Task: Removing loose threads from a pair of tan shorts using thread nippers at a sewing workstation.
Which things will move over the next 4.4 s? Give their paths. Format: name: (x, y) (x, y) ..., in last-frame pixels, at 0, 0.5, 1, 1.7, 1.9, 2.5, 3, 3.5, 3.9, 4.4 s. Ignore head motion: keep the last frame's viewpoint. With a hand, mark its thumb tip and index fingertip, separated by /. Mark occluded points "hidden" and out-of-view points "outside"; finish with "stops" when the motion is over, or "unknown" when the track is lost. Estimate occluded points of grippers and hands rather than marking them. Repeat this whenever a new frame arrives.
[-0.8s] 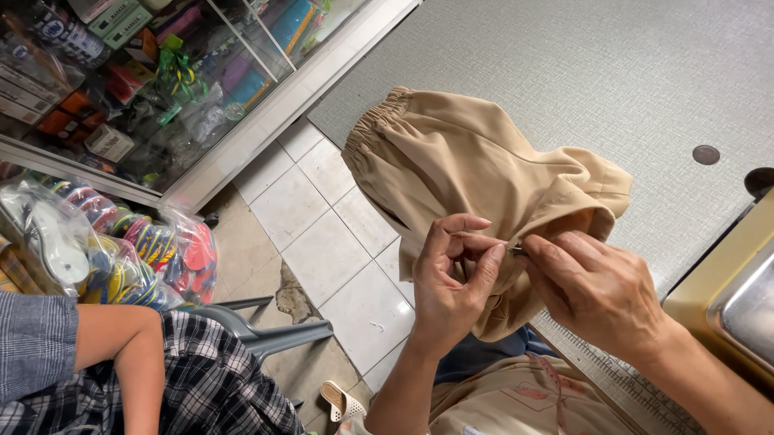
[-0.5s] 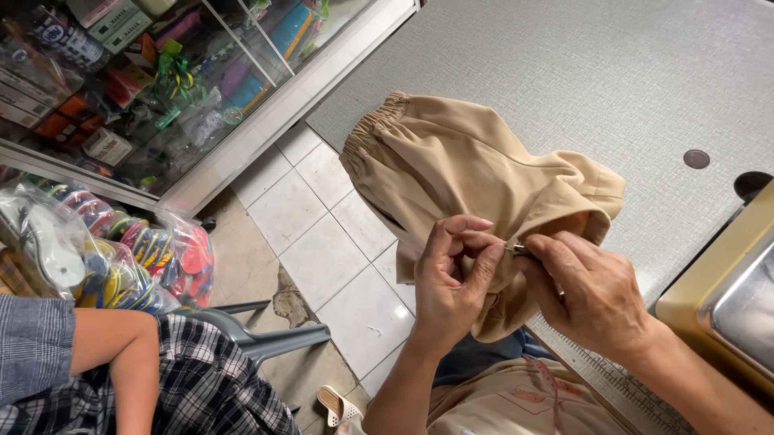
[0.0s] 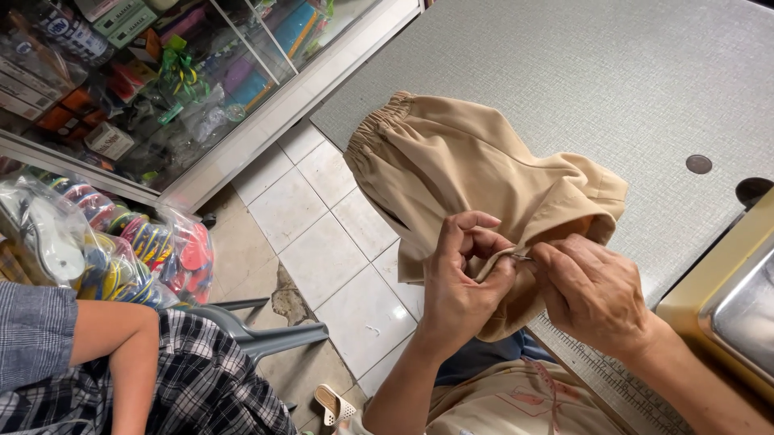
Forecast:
tan shorts: (481, 191) (480, 191) (479, 194) (479, 195) (480, 195) (490, 186) (529, 208) (510, 209) (505, 204) (514, 210)
black thread nippers: (527, 257) (573, 275) (566, 274) (596, 255) (609, 305) (569, 252) (606, 189) (566, 223) (555, 238) (582, 250)
left hand: (506, 254)/(492, 225) (511, 256)/(491, 227) (520, 260)/(508, 231) (515, 264)/(505, 249) (497, 251)/(491, 224) (451, 170)/(484, 132) (516, 253)/(513, 223) (507, 267)/(527, 230) (519, 264)/(525, 219) (517, 280)/(511, 220)
right hand: (537, 269)/(531, 256) (528, 261)/(531, 242) (532, 258)/(543, 254) (572, 239)/(595, 226) (555, 279)/(576, 286) (543, 246)/(571, 197) (621, 164)/(633, 165) (592, 244)/(604, 209) (538, 282)/(547, 194) (567, 246)/(555, 209)

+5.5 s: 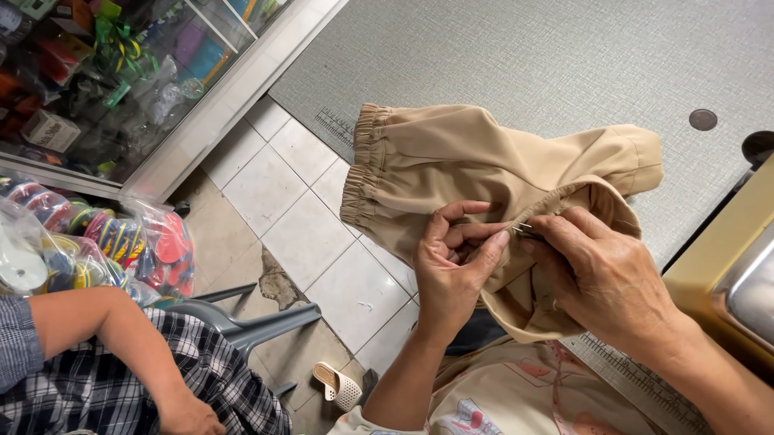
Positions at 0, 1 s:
black thread nippers: (527, 231) (543, 234)
left hand: (505, 237)/(486, 210) (512, 243)/(498, 221)
right hand: (538, 245)/(528, 215) (544, 252)/(545, 237)

